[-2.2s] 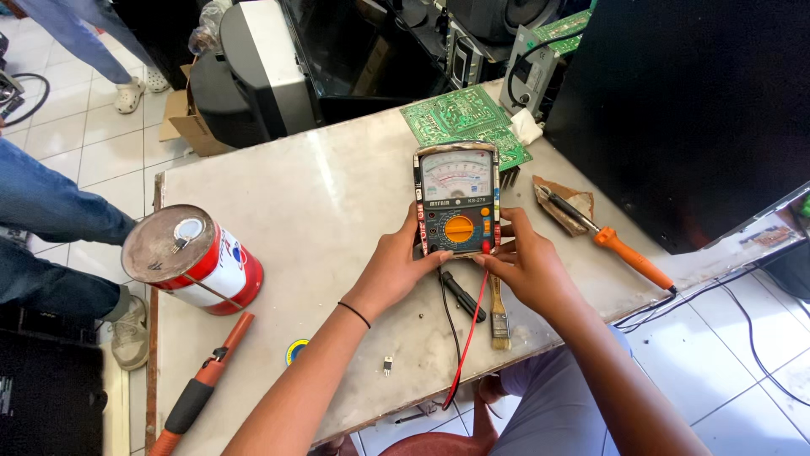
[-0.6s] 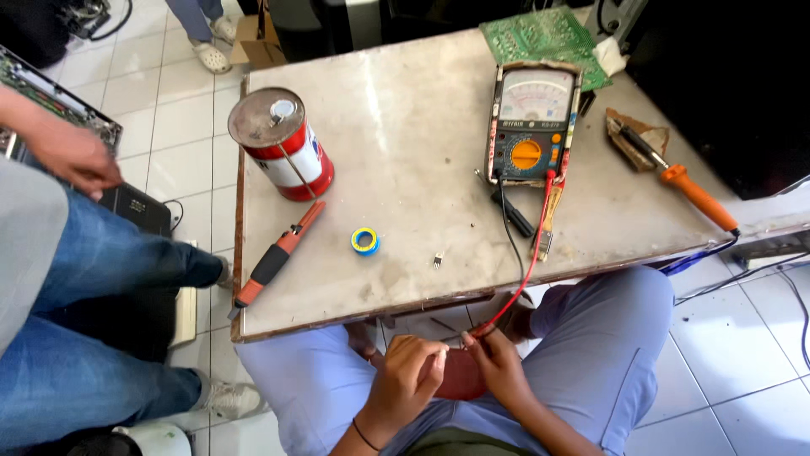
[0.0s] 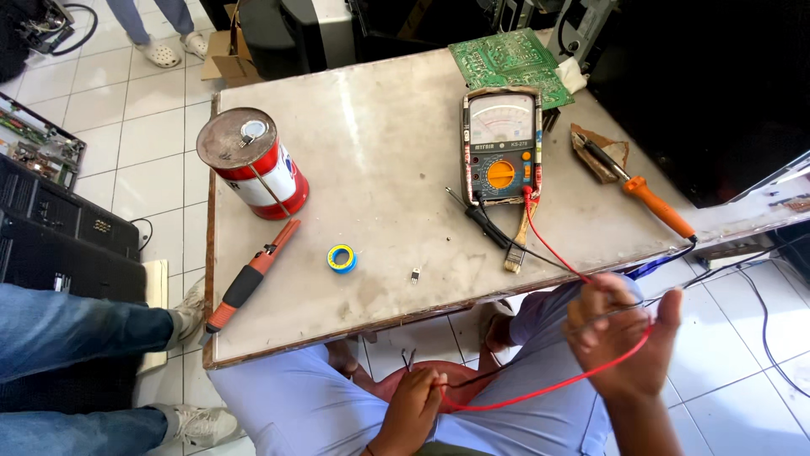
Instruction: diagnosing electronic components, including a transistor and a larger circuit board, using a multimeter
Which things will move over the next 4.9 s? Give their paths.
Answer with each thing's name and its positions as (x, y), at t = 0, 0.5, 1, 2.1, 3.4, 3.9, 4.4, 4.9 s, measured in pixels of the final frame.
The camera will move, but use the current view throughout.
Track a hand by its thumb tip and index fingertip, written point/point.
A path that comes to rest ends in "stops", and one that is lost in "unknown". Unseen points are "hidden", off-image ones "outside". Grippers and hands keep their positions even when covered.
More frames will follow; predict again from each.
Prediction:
red-tipped multimeter probe: (478, 385) (499, 415) (485, 413) (369, 321) (366, 273) (368, 272) (354, 270) (362, 275)
black-tipped multimeter probe: hidden hidden (491, 413) (522, 308) (439, 256) (462, 257) (453, 266) (515, 206)
left hand: (441, 384)/(442, 388) (450, 428)/(452, 388) (460, 427)/(461, 362) (378, 304)/(375, 271) (382, 243)/(390, 228) (397, 245)/(401, 236) (384, 246)/(385, 239) (393, 250)/(392, 243)
right hand: (666, 302)/(594, 296) (489, 445)/(440, 400) (470, 407)/(472, 366) (507, 280)/(490, 268) (414, 256)/(416, 242) (437, 242)/(431, 214) (426, 255)/(426, 244) (503, 170)/(510, 170)

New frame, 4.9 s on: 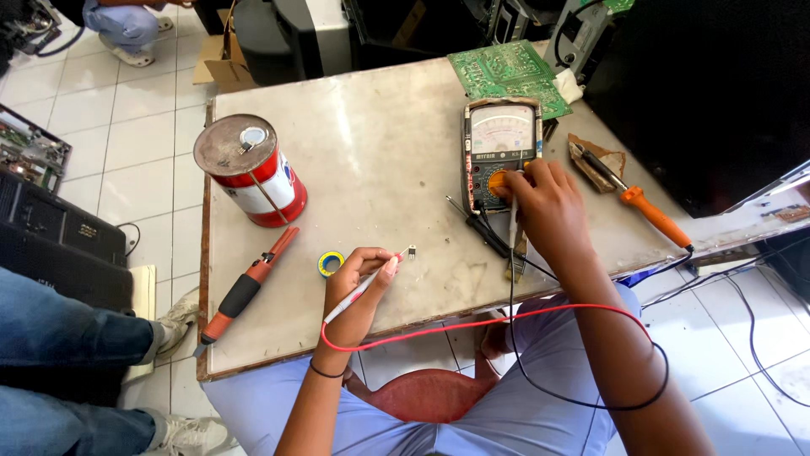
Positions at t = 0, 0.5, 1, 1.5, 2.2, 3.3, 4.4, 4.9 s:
black-tipped multimeter probe: (514, 218) (510, 223) (510, 224) (499, 220) (464, 296) (454, 300) stops
right hand: (502, 182)/(508, 183) (507, 176)/(524, 190) (501, 183)/(515, 185) (498, 177)/(510, 189) (423, 277)/(422, 261) (419, 283)/(421, 270) (423, 278)/(422, 260) (418, 281)/(418, 263)

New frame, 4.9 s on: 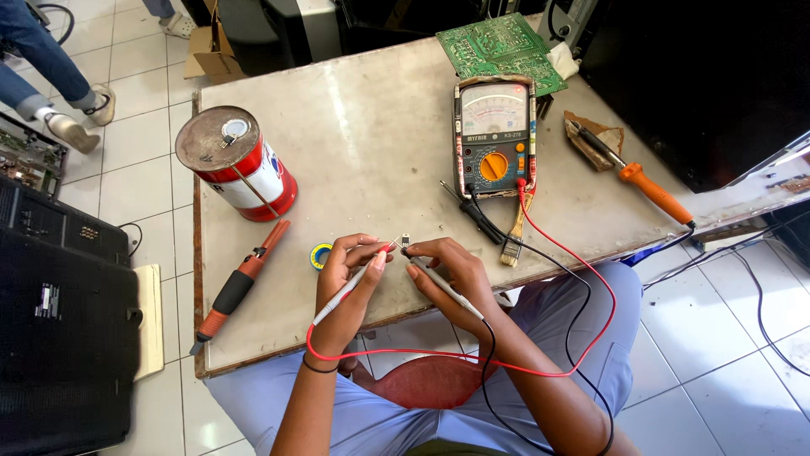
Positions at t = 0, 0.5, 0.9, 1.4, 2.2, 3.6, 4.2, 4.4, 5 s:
red-tipped multimeter probe: (349, 286) (380, 329) (355, 318) (423, 258) (439, 237) (453, 241) (499, 290) (494, 294) (504, 298)
black-tipped multimeter probe: (447, 289) (421, 323) (381, 314) (378, 304) (343, 239) stops
small black transistor: (405, 239) (405, 239) (405, 239) (405, 239) (418, 210) (421, 306) (432, 282) (431, 282) (435, 265)
left hand: (381, 258)/(375, 237) (377, 328)/(387, 263) (375, 303)/(365, 260) (426, 337)/(386, 244) (405, 273)/(404, 215) (400, 307)/(413, 278) (416, 288)/(408, 261) (417, 284)/(404, 259) (431, 287)/(401, 261)
right hand: (410, 270)/(408, 252) (407, 288)/(407, 277) (408, 312)/(419, 302) (412, 239)/(415, 224) (413, 219)/(432, 204) (427, 246)/(449, 214) (449, 290)/(489, 275) (427, 299)/(477, 288) (450, 262)/(479, 283)

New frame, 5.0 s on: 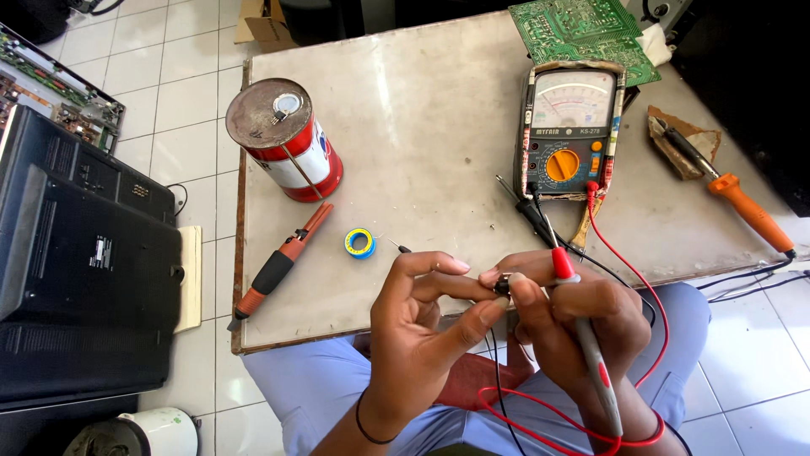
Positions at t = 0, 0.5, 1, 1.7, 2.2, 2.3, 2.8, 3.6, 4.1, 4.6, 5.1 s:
red-tipped multimeter probe: (587, 339) (585, 316) (576, 309) (514, 264) (506, 266) (506, 267) (505, 259) (502, 275) (505, 267) (510, 265) (524, 267)
black-tipped multimeter probe: (408, 252) (408, 252) (408, 252) (408, 252) (408, 252) (408, 252) (408, 252) (408, 252) (408, 252) (437, 278) (388, 296)
small black transistor: (502, 286) (495, 272) (487, 292) (497, 337) (508, 361) (507, 365) (483, 281) (486, 258) (454, 235) stops
left hand: (495, 310)/(461, 275) (476, 296)/(450, 271) (494, 313)/(478, 266) (508, 344)/(488, 318) (517, 365)/(497, 339) (517, 368)/(497, 343) (490, 298)/(473, 263) (488, 265)/(473, 232) (456, 247)/(448, 221) (419, 268)/(434, 261) (413, 284)/(398, 264)
right hand: (522, 286)/(556, 316) (516, 261)/(561, 287) (497, 274)/(555, 286) (486, 231)/(504, 250) (477, 238)/(494, 253) (477, 238)/(495, 253) (476, 239)/(492, 254) (476, 244)/(488, 250) (476, 237)/(496, 255) (478, 231)/(483, 240) (502, 235)/(482, 216)

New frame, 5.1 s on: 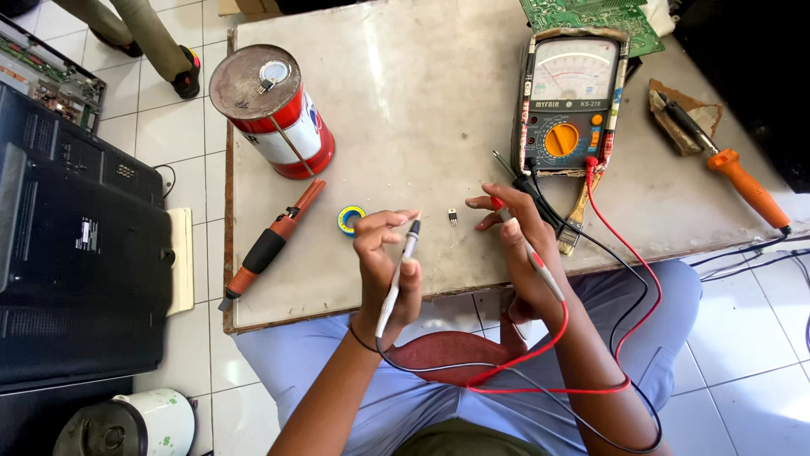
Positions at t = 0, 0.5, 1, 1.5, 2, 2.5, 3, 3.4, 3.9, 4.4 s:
red-tipped multimeter probe: (526, 248) (517, 254) stops
black-tipped multimeter probe: (397, 277) (423, 276) (434, 276) (437, 275) (437, 275) (436, 275) (444, 276) (449, 282) (442, 283) (442, 283)
left hand: (414, 266)/(398, 246) (431, 247)/(424, 204) (448, 254)/(450, 225) (450, 251)/(450, 226) stops
right hand: (504, 215)/(483, 196) (476, 230)/(475, 221) (475, 228)/(475, 225) (475, 229)/(474, 225) (469, 236)/(470, 228) stops

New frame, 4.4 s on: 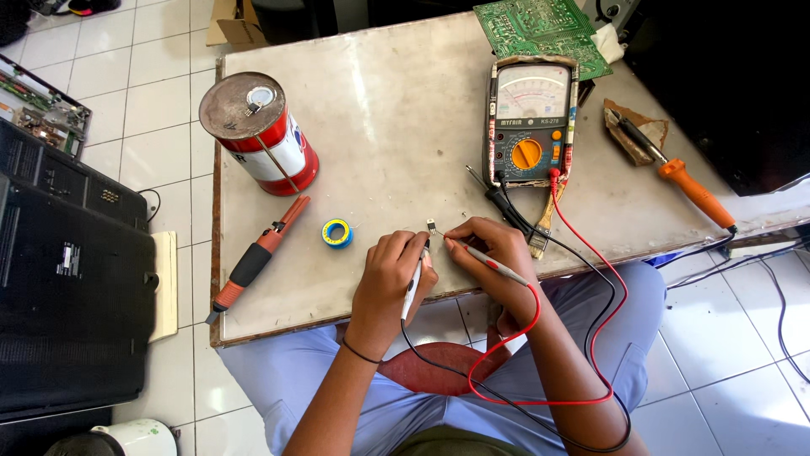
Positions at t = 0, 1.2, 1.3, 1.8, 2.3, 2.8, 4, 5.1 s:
black-tipped multimeter probe: (414, 279) (398, 274) (397, 273) (399, 273) (400, 270) (404, 263) stops
left hand: (432, 258)/(429, 235) (412, 250)/(424, 230) (413, 249)/(424, 230) (415, 247)/(424, 230) (418, 246)/(426, 229) (427, 241)/(434, 226) stops

